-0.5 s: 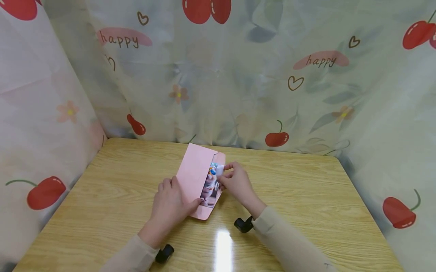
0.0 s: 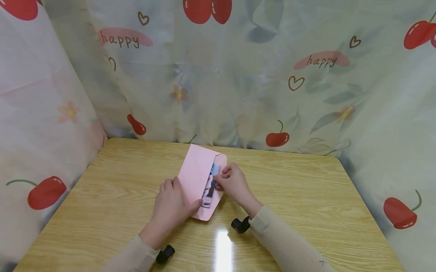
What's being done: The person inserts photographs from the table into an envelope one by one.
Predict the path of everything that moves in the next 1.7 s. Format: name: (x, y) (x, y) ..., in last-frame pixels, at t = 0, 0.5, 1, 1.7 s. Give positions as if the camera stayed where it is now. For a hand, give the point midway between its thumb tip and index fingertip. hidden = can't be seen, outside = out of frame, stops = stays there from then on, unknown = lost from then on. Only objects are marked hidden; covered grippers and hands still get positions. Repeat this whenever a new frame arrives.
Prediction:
pink envelope: (200, 181) (201, 181) (200, 181) (186, 186)
photograph of a dog in sunglasses: (210, 185) (210, 186) (208, 186) (194, 187)
left hand: (190, 189) (192, 189) (191, 189) (178, 194)
right hand: (219, 174) (216, 174) (216, 172) (235, 174)

